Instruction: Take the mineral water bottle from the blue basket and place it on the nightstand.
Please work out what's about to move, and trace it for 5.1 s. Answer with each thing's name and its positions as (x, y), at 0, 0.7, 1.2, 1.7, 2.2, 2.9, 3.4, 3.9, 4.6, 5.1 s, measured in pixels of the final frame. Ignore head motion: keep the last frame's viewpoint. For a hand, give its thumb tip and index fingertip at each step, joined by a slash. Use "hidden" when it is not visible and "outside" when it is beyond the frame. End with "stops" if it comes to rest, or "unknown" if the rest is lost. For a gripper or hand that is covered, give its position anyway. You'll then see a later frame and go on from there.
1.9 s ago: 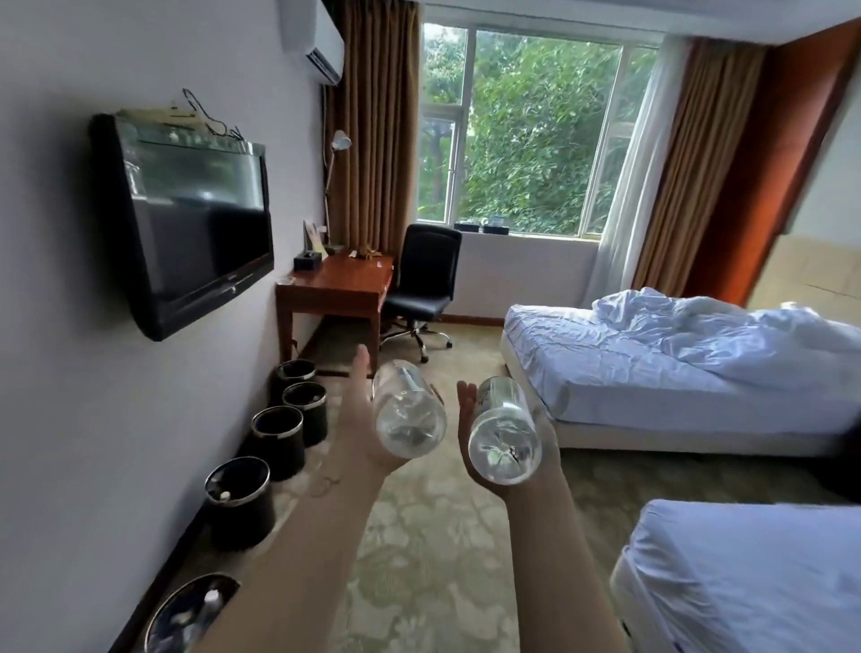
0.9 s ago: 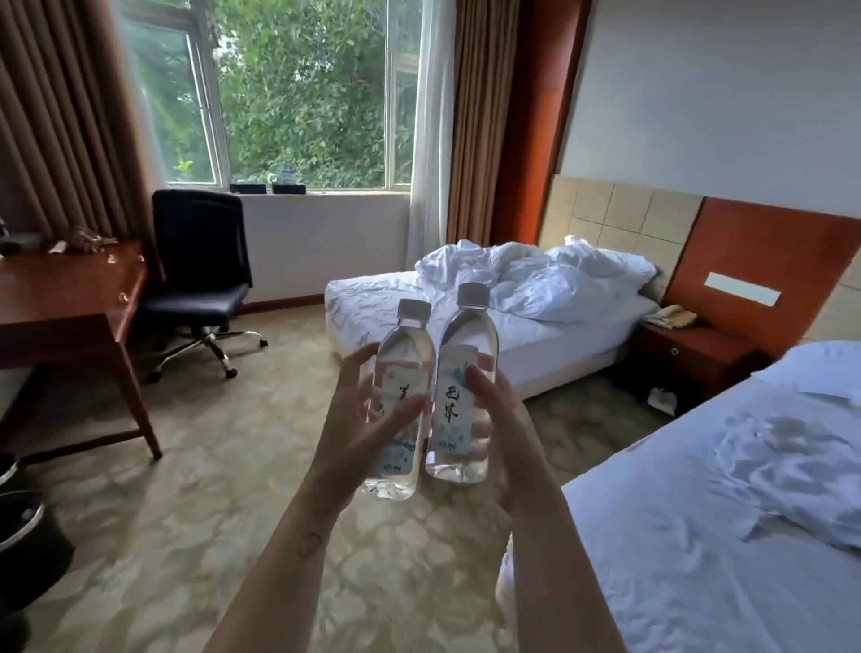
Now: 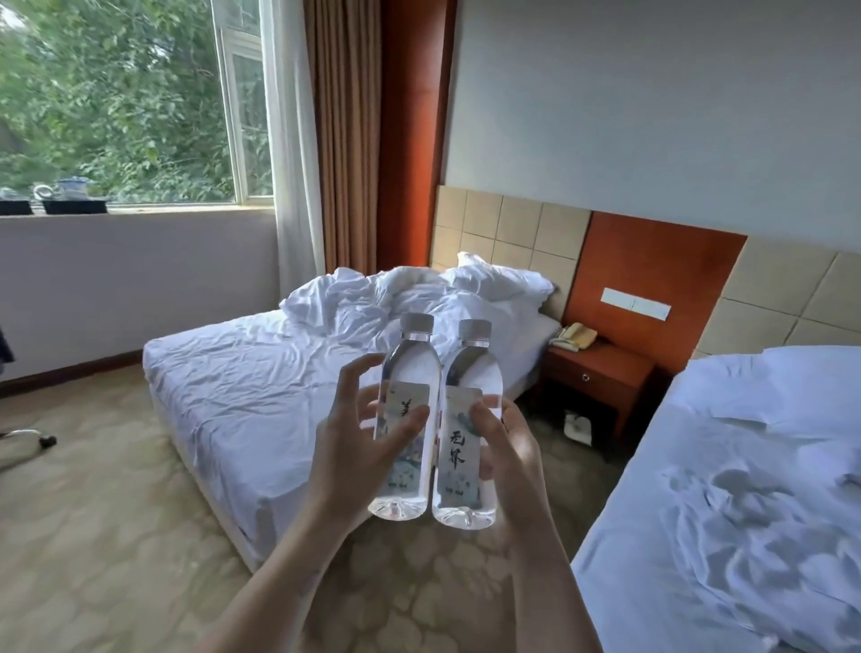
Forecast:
clear water bottle with white cap: (405, 420) (451, 286) (545, 268) (579, 268) (610, 266) (628, 267) (620, 282) (614, 319) (606, 335) (606, 336)
clear water bottle with white cap: (468, 425) (490, 291) (576, 272) (598, 271) (627, 272) (641, 272) (631, 285) (624, 322) (617, 338) (617, 340)
left hand: (432, 411)/(390, 359) (462, 280)/(450, 263) (555, 262)/(544, 249) (586, 263)/(577, 253) (617, 263)/(610, 256) (633, 265)/(626, 261) (625, 282)/(623, 277) (619, 319)/(616, 315) (608, 338)/(606, 329) (603, 345)/(601, 331)
right hand: (470, 406)/(467, 401) (491, 272)/(491, 281) (579, 259)/(572, 269) (601, 262)/(595, 268) (630, 265)/(625, 270) (640, 266)/(638, 271) (629, 281)/(629, 286) (622, 320)/(624, 322) (614, 338)/(617, 335) (609, 347)/(617, 343)

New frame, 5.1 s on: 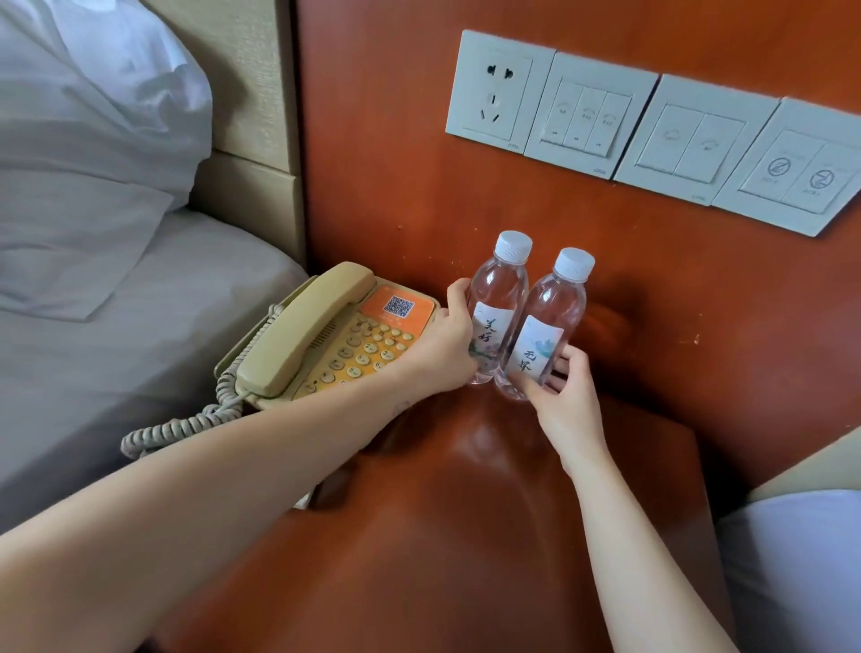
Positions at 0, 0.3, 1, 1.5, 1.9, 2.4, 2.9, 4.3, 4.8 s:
clear water bottle with white cap: (494, 308) (501, 301) (509, 287) (509, 289) (528, 273) (528, 273) hidden hidden hidden
clear water bottle with white cap: (543, 327) (551, 320) (556, 305) (555, 306) (567, 302) (567, 302) hidden hidden hidden
left hand: (481, 359)/(467, 282) (481, 352)/(479, 286) (493, 347)/(486, 280) (495, 345)/(484, 301) (533, 316)/(500, 256) unknown
right hand: (507, 368)/(546, 341) (518, 363)/(549, 339) (522, 350)/(557, 336) (525, 355)/(560, 336) (552, 338)/(605, 317) unknown

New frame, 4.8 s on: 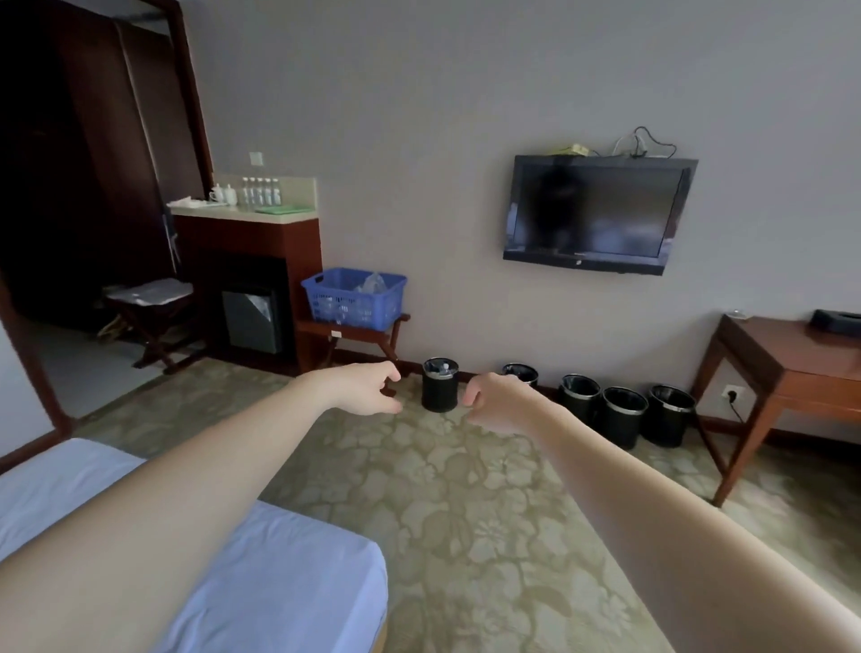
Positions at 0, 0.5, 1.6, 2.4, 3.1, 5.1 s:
left hand: (404, 405)/(399, 376) (476, 338)/(473, 323) (403, 280)/(397, 271) (374, 258)/(370, 250) (338, 249)/(336, 245) unknown
right hand: (479, 411)/(469, 405) (529, 346)/(522, 337) (426, 280)/(424, 278) (394, 261)/(393, 262) (357, 251)/(357, 252) (353, 308)/(352, 306)

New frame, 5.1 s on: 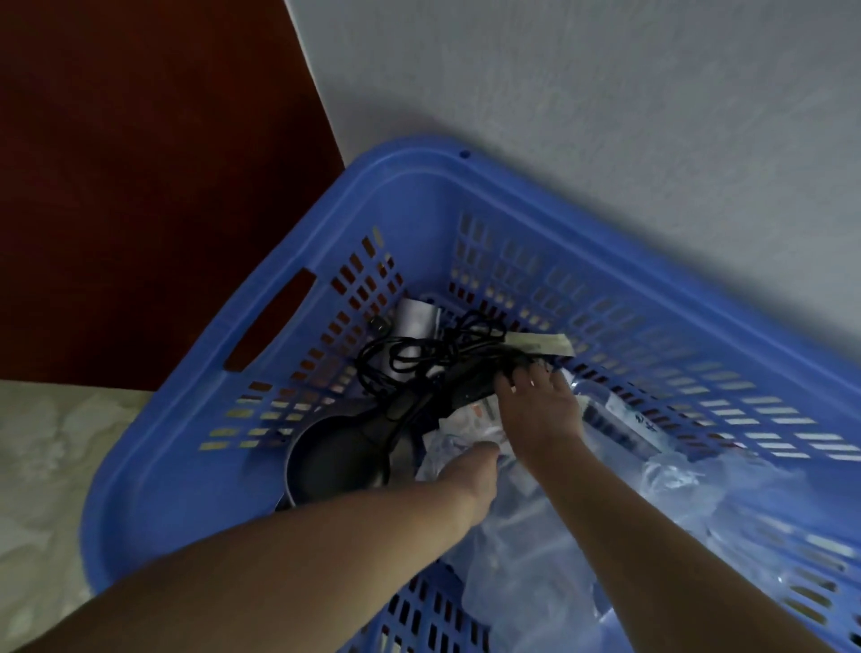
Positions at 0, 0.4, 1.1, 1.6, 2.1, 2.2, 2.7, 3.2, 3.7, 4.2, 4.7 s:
right hand: (509, 410)/(503, 364) (512, 452)/(513, 390) unknown

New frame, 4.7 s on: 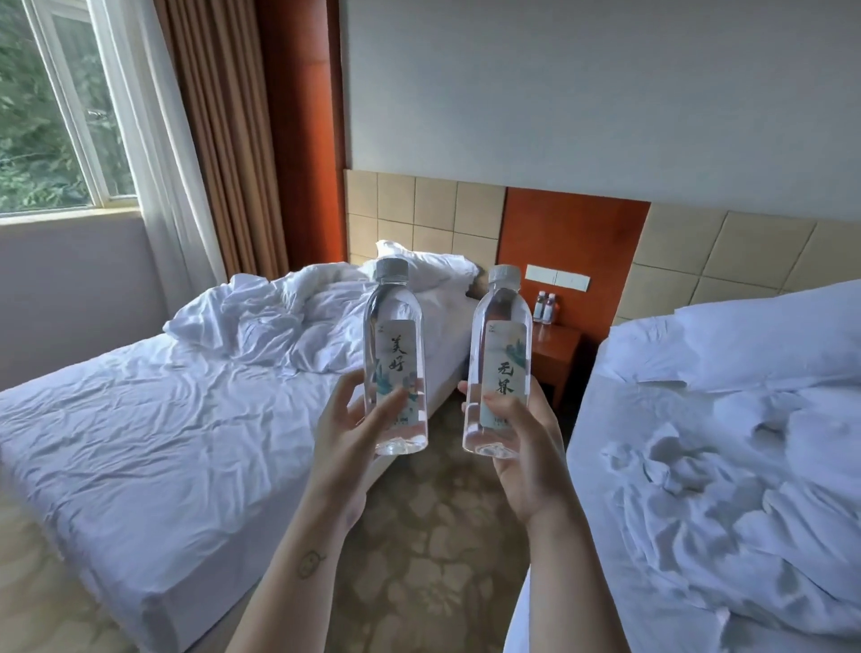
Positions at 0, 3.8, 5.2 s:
clear water bottle with white cap: (396, 359) (550, 302) (557, 315)
clear water bottle with white cap: (498, 364) (560, 301) (566, 316)
left hand: (405, 391)/(392, 371) (552, 305)/(550, 300) (549, 323)/(549, 320)
right hand: (481, 399)/(483, 364) (551, 310)/(558, 305) (560, 325)/(568, 322)

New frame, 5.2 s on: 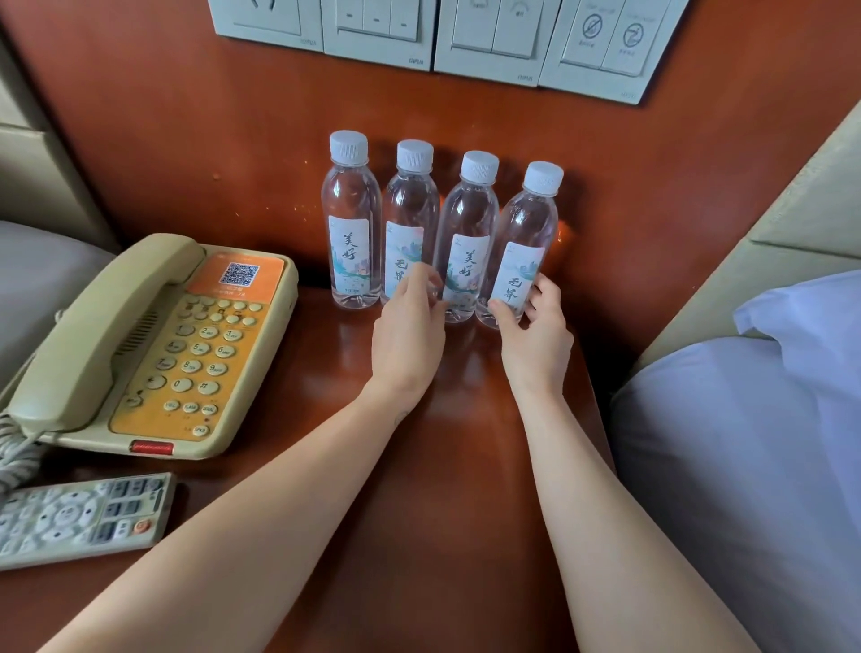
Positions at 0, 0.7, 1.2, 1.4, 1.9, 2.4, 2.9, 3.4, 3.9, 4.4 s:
left hand: (439, 300)/(437, 283) (404, 280)/(310, 227) (405, 299)/(314, 224) (406, 298)/(315, 229) (408, 326)/(340, 267) (395, 307)/(337, 239) outside unknown
right hand: (494, 302)/(526, 275) (493, 306)/(527, 274) (452, 304)/(518, 287) (447, 299)/(519, 288) (491, 307)/(525, 284) (501, 309)/(565, 290) (720, 1)/(676, 3) unknown

